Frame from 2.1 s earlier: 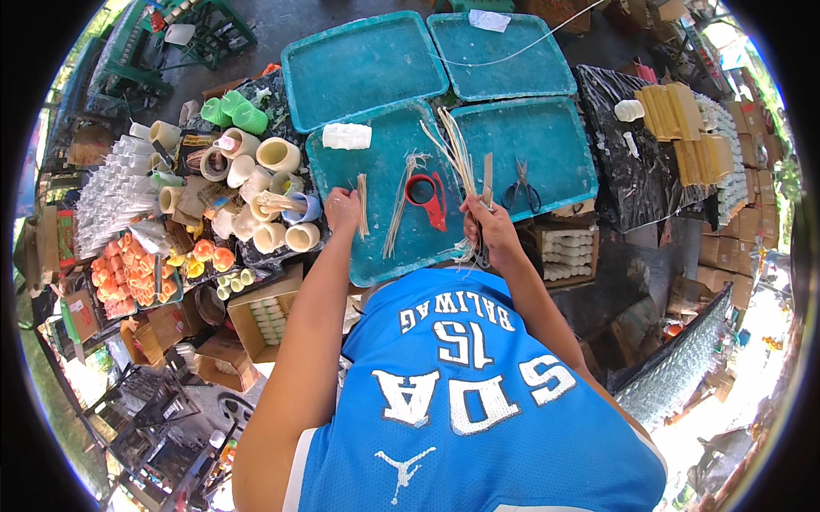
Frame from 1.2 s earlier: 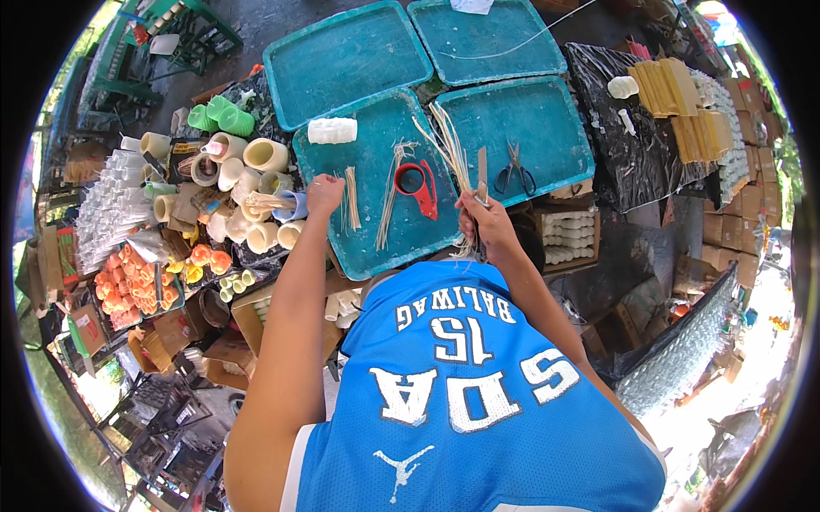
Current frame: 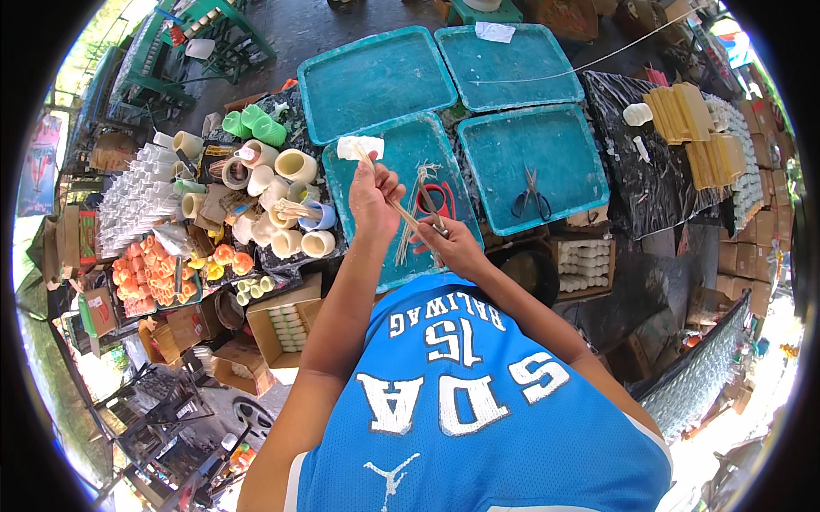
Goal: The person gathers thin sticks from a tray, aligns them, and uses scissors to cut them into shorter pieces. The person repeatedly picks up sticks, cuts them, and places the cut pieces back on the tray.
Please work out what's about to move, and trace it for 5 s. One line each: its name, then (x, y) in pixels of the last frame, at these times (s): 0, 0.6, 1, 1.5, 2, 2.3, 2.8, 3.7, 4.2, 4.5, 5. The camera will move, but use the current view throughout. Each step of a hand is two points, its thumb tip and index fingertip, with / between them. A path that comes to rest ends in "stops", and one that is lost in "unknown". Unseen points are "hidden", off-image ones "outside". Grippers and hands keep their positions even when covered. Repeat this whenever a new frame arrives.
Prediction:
bundle of long thin cream sticks: (398, 209) (396, 215) (394, 218) (412, 227) (402, 213) (401, 214) (398, 218) (371, 244) (374, 246) (377, 247) (390, 235)
knife with dark handle: (434, 218) (430, 217) (437, 196) (431, 200) (426, 200) (428, 200) (431, 196) (432, 207) (430, 213) (435, 211) (431, 224)
left hand: (360, 159)/(374, 167) (354, 167)/(367, 175) (379, 179)/(395, 181) (388, 190)/(405, 197) (403, 199)/(409, 211) (405, 201)/(409, 214) (403, 204)/(411, 217) (407, 214)/(408, 208) (408, 214)/(408, 211) (409, 214)/(412, 218) (402, 211)/(415, 220)
right hand: (420, 225)/(415, 232) (412, 228)/(417, 225) (411, 202)/(414, 201) (407, 205)/(408, 198) (415, 206)/(406, 172) (415, 206)/(406, 181) (416, 205)/(420, 193) (415, 210)/(415, 196) (414, 213)/(409, 199) (416, 214)/(409, 200) (417, 231)/(399, 193)

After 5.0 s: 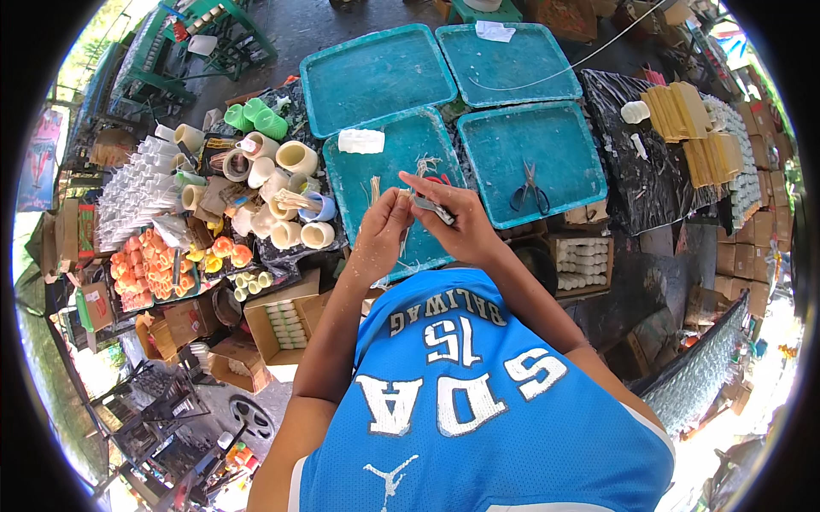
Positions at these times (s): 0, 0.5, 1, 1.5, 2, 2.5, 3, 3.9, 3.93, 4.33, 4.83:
bundle of long thin cream sticks: (392, 220) (391, 236) (392, 228) (394, 215) (389, 212) (397, 201) (408, 214) (413, 227) (413, 227) (409, 228) (410, 211)
knife with dark handle: (433, 209) (447, 195) (425, 207) (427, 215) (418, 211) (429, 200) (425, 199) (436, 197) (436, 198) (428, 203) (434, 182)
left hand: (404, 197)/(417, 207) (375, 183)/(388, 197) (333, 168)/(340, 178) (311, 171)/(325, 180) (306, 173)/(330, 181) (284, 176)/(334, 166) (394, 202)/(395, 187) (406, 224)/(403, 228) (406, 225)/(403, 228) (401, 222)/(394, 222) (396, 205)/(399, 223)
right hand: (419, 216)/(402, 178) (423, 201)/(415, 175) (411, 219)/(417, 205) (406, 227)/(410, 232) (397, 222)/(401, 226) (409, 212)/(412, 222) (411, 217)/(415, 229) (422, 223)/(416, 237) (422, 224)/(416, 237) (417, 227)/(416, 239) (420, 206)/(415, 221)

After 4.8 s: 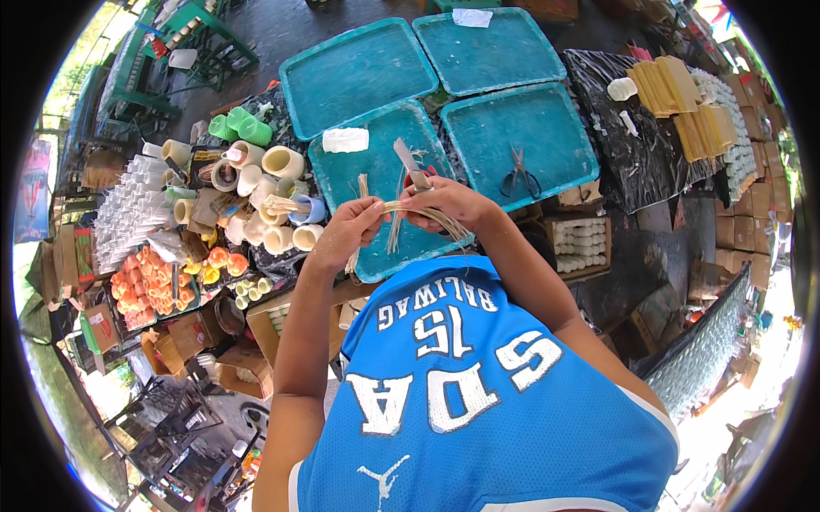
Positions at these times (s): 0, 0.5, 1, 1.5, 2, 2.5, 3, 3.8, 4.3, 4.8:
bundle of long thin cream sticks: (395, 206) (389, 205) (374, 182) (367, 203) (369, 216) (378, 213) (366, 217) (364, 212) (381, 211) (396, 213)
knife with dark handle: (416, 175) (410, 177) (403, 167) (399, 196) (427, 176) (416, 192) (407, 178) (420, 249) (406, 237) (412, 234)
left hand: (381, 202)/(385, 220) (384, 201)/(387, 220) (351, 173)/(362, 182) (332, 171)/(342, 175) (344, 173)/(358, 184) (371, 193)/(386, 213) (344, 179)/(359, 199) (341, 195)/(365, 211) (362, 200)/(392, 214) (384, 207)/(390, 221)
right hand: (404, 201)/(401, 216) (393, 200)/(398, 215) (383, 181)/(386, 199) (385, 212)/(387, 226) (406, 187)/(404, 189) (387, 209)/(391, 197) (416, 206)/(415, 184) (424, 243)/(395, 249) (398, 231)/(391, 248) (399, 234)/(403, 258)

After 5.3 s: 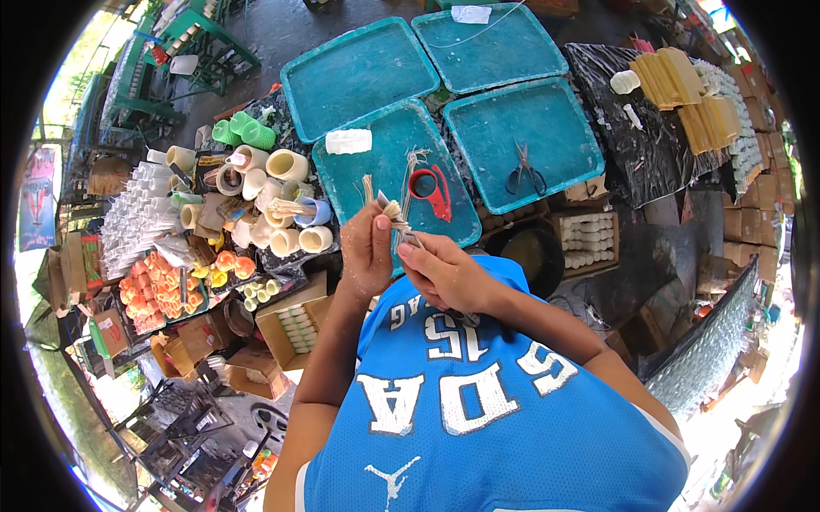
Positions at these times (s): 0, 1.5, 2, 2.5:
bundle of long thin cream sticks: (397, 221) (392, 237) (394, 245) (384, 237)
knife with dark handle: (413, 241) (408, 251) (410, 260) (406, 261)
left hand: (387, 214)/(389, 229) (384, 238)/(386, 238) (383, 242)/(383, 249) (376, 238)/(374, 246)
right hand: (404, 241)/(414, 268) (398, 254)/(415, 282) (403, 263)/(423, 291) (398, 261)/(419, 291)

